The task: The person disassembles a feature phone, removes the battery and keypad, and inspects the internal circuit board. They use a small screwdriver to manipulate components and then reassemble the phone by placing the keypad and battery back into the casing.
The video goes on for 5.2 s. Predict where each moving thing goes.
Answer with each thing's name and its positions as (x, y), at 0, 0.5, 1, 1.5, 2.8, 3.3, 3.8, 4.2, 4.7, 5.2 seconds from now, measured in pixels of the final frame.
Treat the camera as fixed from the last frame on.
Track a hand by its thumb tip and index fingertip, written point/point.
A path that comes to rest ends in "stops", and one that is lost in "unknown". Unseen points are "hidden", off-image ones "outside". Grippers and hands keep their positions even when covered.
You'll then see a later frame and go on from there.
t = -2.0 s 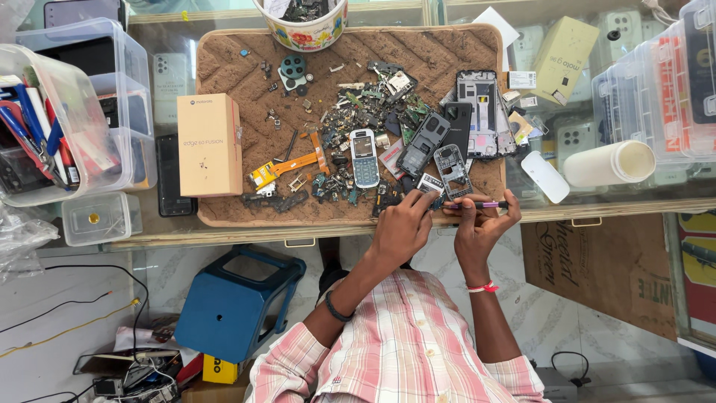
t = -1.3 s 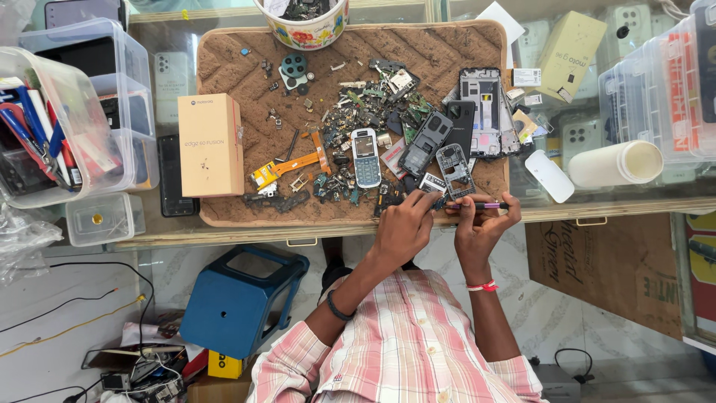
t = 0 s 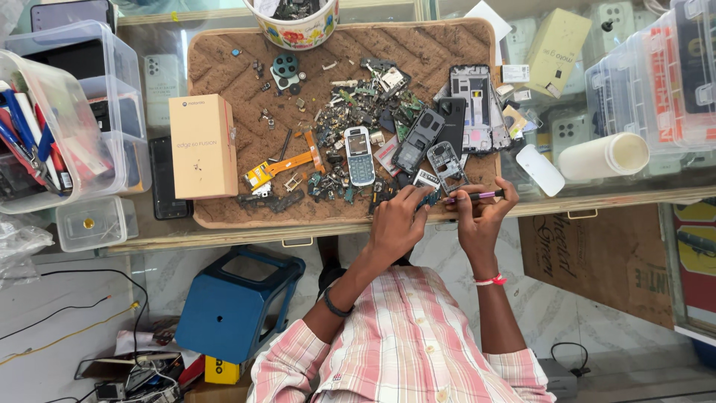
teal phone circuit board: (428, 195) (432, 194) (428, 200) (427, 200) (413, 203) (431, 198) (429, 210) (432, 228) (443, 239) (442, 238)
small purple and black screwdriver: (475, 196) (478, 195) (479, 198) (475, 203) (506, 179) stops
grey feature phone inner housing: (446, 167) (448, 167) (436, 174) (435, 175) (446, 189) stops
left hand: (426, 209)/(431, 189) (427, 209)/(433, 189) (425, 209)/(431, 189) (425, 209)/(431, 190) (410, 204)/(413, 186) (420, 207)/(428, 176) (412, 212)/(420, 185) (417, 226)/(426, 199) (434, 253)/(435, 222) (434, 250)/(436, 217)
right hand: (457, 194)/(490, 178) (457, 194)/(497, 175) (458, 196)/(500, 180) (452, 200)/(485, 191) (491, 174)/(510, 157) (433, 208)/(431, 209) (439, 214)/(430, 213) (441, 230)/(433, 222) (444, 246)/(448, 235) (446, 248)/(445, 237)

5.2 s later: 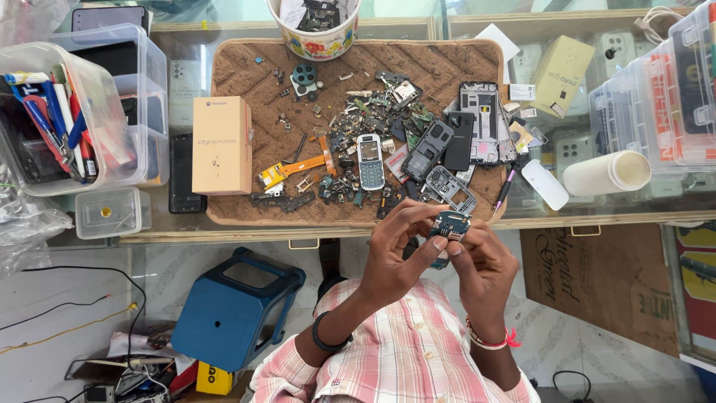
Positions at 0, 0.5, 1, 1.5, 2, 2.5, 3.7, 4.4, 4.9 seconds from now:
teal phone circuit board: (447, 233) (444, 234) (434, 237) (434, 236) (434, 234) (437, 228) (434, 251) (416, 229) (431, 207)
left hand: (440, 241)/(443, 210) (438, 239)/(441, 211) (419, 217)/(427, 204) (417, 214)/(431, 205) (422, 205)/(426, 204) (422, 199)/(431, 196) (416, 226)/(416, 222) (401, 221)/(408, 235) (413, 217)/(412, 242)
right hand: (451, 244)/(450, 234) (449, 242)/(447, 239) (441, 242)/(443, 237) (441, 240)/(438, 234) (442, 238)/(440, 233) (446, 231)/(439, 224) (444, 253)/(436, 252) (427, 231)/(419, 228) (443, 205)/(440, 206)

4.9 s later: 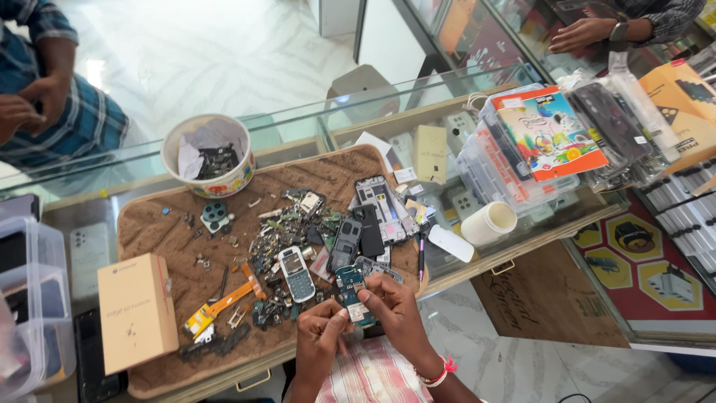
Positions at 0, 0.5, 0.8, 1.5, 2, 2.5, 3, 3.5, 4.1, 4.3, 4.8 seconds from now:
teal phone circuit board: (355, 296) (367, 291) (360, 299) (366, 305) (363, 315) (358, 319) (358, 321) (357, 321) (360, 317) (357, 313) (355, 306)
left hand: (342, 310)/(349, 334) (375, 392)/(373, 394) (363, 393)/(361, 371) outside outside/(362, 369) (375, 402)/(368, 365) (377, 392)/(375, 365) (380, 396)/(377, 368) outside/(357, 376) outside/(337, 383) (347, 397)/(338, 382)
right hand: (363, 292)/(361, 293) (376, 286)/(372, 292) (364, 295)/(362, 301) (370, 307)/(366, 302) (364, 315)/(360, 309) (359, 320)/(356, 314) (357, 323)/(354, 316) (357, 324)/(354, 319) (359, 318)/(356, 315) (357, 314)/(354, 310) (356, 309)/(354, 307)

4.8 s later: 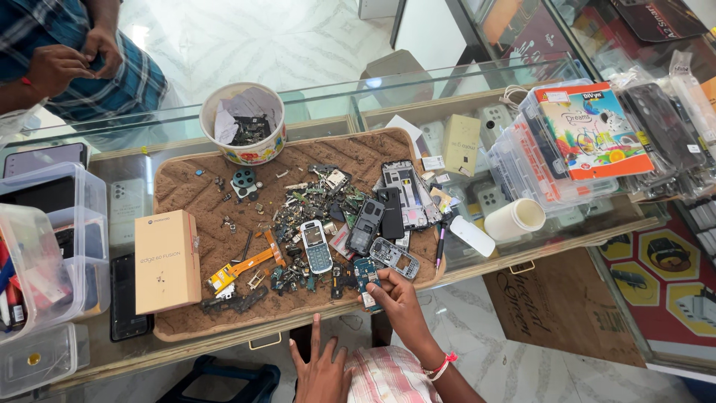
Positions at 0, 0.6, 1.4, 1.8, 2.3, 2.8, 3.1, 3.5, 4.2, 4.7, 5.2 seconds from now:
teal phone circuit board: (368, 283) (367, 272) (367, 266) (365, 268) (355, 266) (353, 268) (357, 266) (367, 256) (361, 266) (365, 269) (361, 274)
left hand: (351, 372)/(344, 357) (366, 358)/(354, 333) (374, 370)/(360, 340) (362, 296)/(364, 294) (343, 265)/(340, 250) (337, 263)/(344, 258) (342, 257)/(347, 252) (352, 250)/(357, 241) (346, 259)/(350, 255) (353, 271)/(353, 261) (359, 278)/(362, 265)
right hand: (369, 286)/(367, 284) (367, 275)/(365, 272) (368, 268)/(368, 265) (366, 268)/(365, 263) (360, 270)/(359, 263) (359, 274)/(360, 269) (362, 270)/(363, 265) (369, 260)/(367, 254) (363, 274)/(368, 267) (369, 284)/(371, 274) (375, 274)/(371, 270)

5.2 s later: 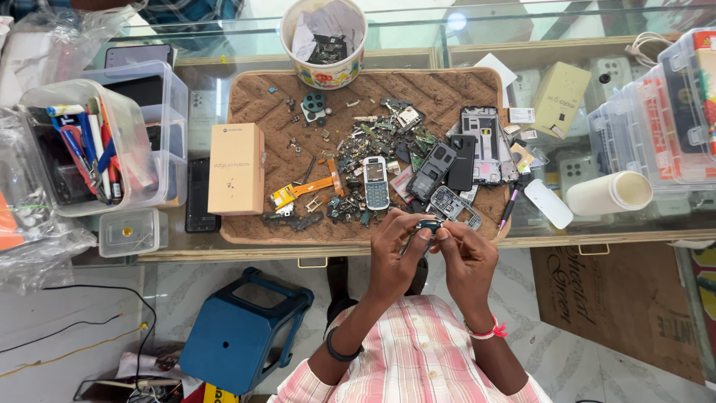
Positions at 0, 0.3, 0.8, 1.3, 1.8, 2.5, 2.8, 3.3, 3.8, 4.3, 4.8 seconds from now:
teal phone circuit board: (427, 227) (428, 229) (430, 234) (430, 233) (441, 219) (441, 206) (435, 214) (432, 223) (434, 232) stops
left hand: (428, 230)/(431, 218) (429, 234)/(430, 222) (435, 237)/(434, 223) (435, 234)/(435, 221) (442, 221)/(444, 208) (441, 208)/(444, 196) (438, 215)/(438, 202) (437, 223)/(438, 209) (440, 232)/(438, 219) (438, 236)/(437, 223) (439, 239)/(441, 227)
right hand: (441, 230)/(437, 226) (445, 230)/(438, 224) (449, 229)/(442, 222) (448, 227)/(444, 219) (455, 215)/(451, 205) (455, 204)/(450, 191) (452, 211)/(451, 193) (450, 220)/(447, 201) (451, 229)/(450, 212) (450, 233)/(449, 214) (451, 236)/(450, 218)

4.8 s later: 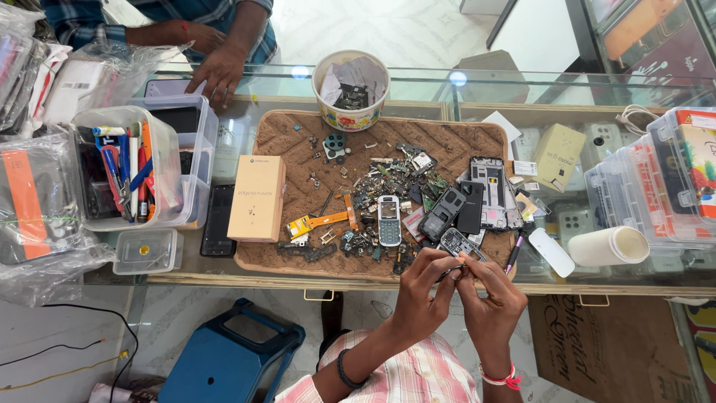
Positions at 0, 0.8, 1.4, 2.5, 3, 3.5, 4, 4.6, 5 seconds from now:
teal phone circuit board: (450, 269) (446, 273) (439, 266) (427, 259) stops
left hand: (455, 271)/(459, 259) (450, 276)/(455, 262) (444, 267)/(449, 250) (433, 257)/(434, 247) stops
right hand: (466, 270)/(466, 252) (460, 272)/(463, 258) (454, 264)/(455, 249) (442, 257)/(442, 241) stops

